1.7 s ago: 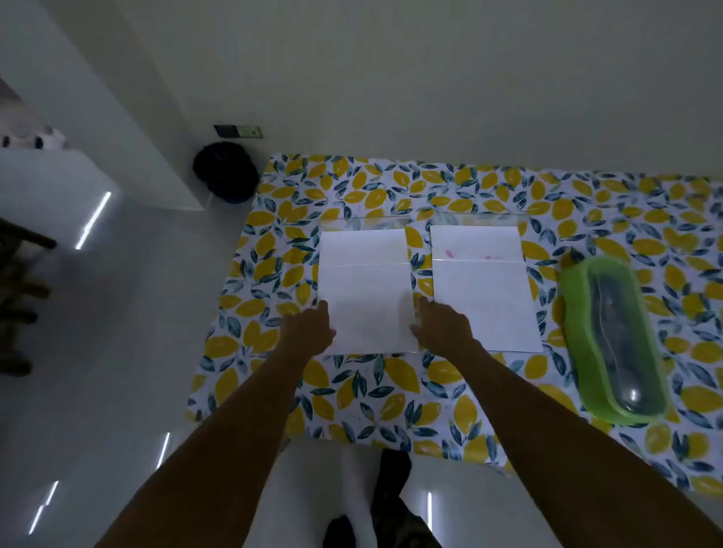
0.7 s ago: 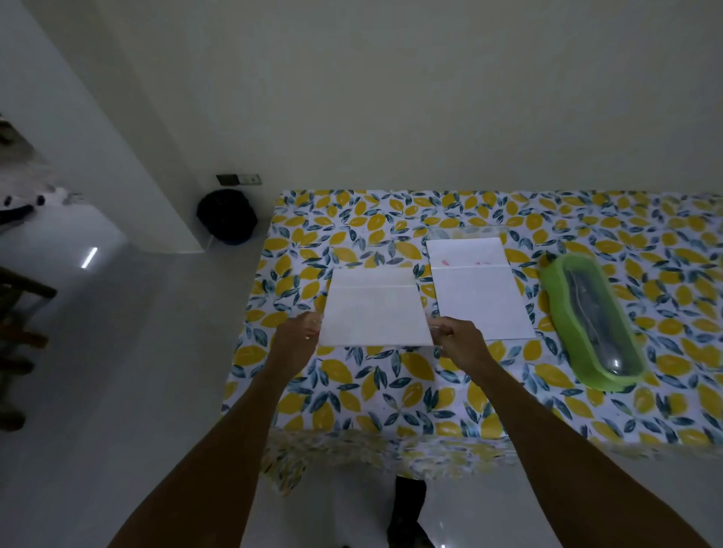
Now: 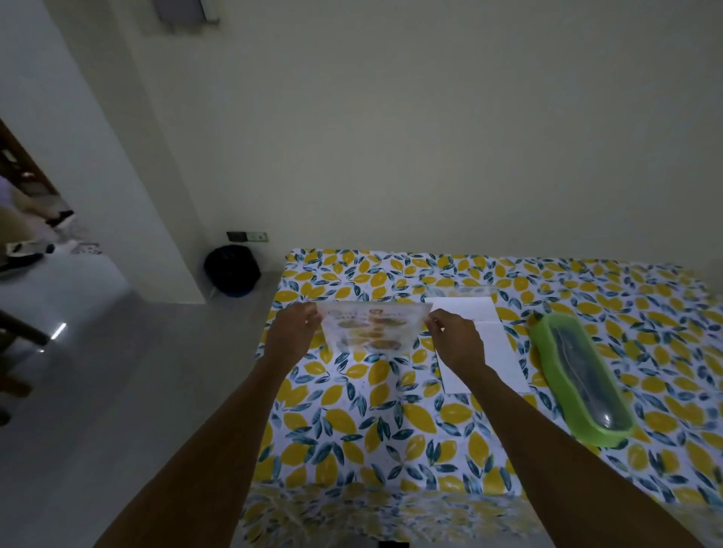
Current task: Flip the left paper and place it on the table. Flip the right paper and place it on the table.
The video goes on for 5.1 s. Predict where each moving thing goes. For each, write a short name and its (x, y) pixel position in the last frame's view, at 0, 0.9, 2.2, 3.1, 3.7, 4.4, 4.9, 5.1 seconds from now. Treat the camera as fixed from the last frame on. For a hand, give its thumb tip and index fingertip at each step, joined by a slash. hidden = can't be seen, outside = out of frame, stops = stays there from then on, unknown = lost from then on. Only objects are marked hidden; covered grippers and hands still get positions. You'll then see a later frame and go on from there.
Thai food menu in clear stand: (373, 327) (370, 296) stops
Chinese food menu in clear stand: (483, 339) (483, 339) (483, 339) (483, 339) (483, 339) (499, 369) (532, 380) (529, 356)
left hand: (318, 312)/(311, 326) (320, 303)/(319, 304) (369, 364)/(339, 324) (486, 373)/(453, 342) (483, 377)/(449, 355) (454, 391)/(458, 371) (483, 379)/(480, 369) (481, 348)/(475, 358)
right hand: (427, 317)/(429, 323) (414, 292)/(418, 301) (411, 362)/(433, 328) (512, 366)/(528, 341) (513, 367)/(519, 355) (567, 396)/(552, 382) (598, 392)/(585, 385) (590, 359)/(584, 364)

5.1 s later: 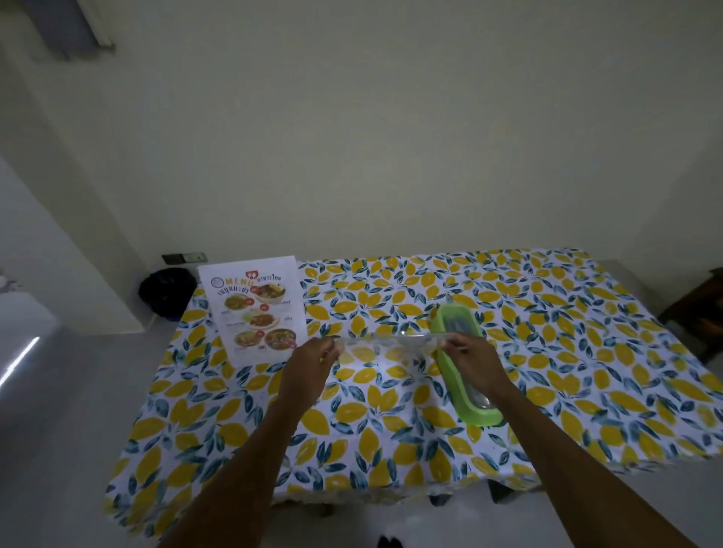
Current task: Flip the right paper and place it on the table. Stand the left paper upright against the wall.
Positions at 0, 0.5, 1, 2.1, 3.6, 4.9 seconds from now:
Thai food menu in clear stand: (256, 313) (256, 313) (256, 313) (256, 313) (256, 313) (229, 234)
Chinese food menu in clear stand: (391, 348) (382, 314) (380, 310) stops
left hand: (339, 346)/(336, 356) (337, 306)/(328, 319) (339, 305)/(328, 310) (341, 360)/(312, 334) (222, 349)/(195, 336) (202, 252)/(195, 251)
right hand: (442, 345)/(440, 350) (425, 300)/(433, 314) (423, 303)/(428, 307) (408, 359)/(425, 333) (295, 341)/(313, 328) (259, 256)/(267, 257)

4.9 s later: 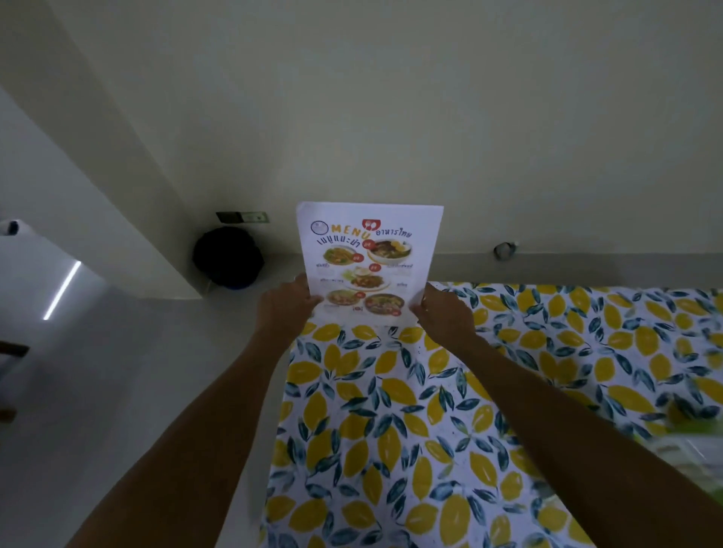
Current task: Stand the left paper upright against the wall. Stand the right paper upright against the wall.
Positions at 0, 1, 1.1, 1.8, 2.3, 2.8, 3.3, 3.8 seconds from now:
Thai food menu in clear stand: (367, 266) (352, 246) (352, 245) (348, 251) stops
Chinese food menu in clear stand: (695, 461) (695, 461) (695, 461) (695, 461) (695, 461) (695, 461) (695, 461) (664, 469)
left hand: (324, 293)/(309, 284) (312, 277)/(299, 273) (311, 278)/(295, 277) (330, 309)/(299, 292) (374, 382)/(330, 341) outside/(442, 495) outside/(591, 524) (596, 499)/(559, 468)
right hand: (412, 303)/(419, 300) (395, 285)/(402, 283) (395, 285)/(400, 285) (400, 309)/(419, 285) (431, 378)/(447, 336) outside/(560, 513) outside outside

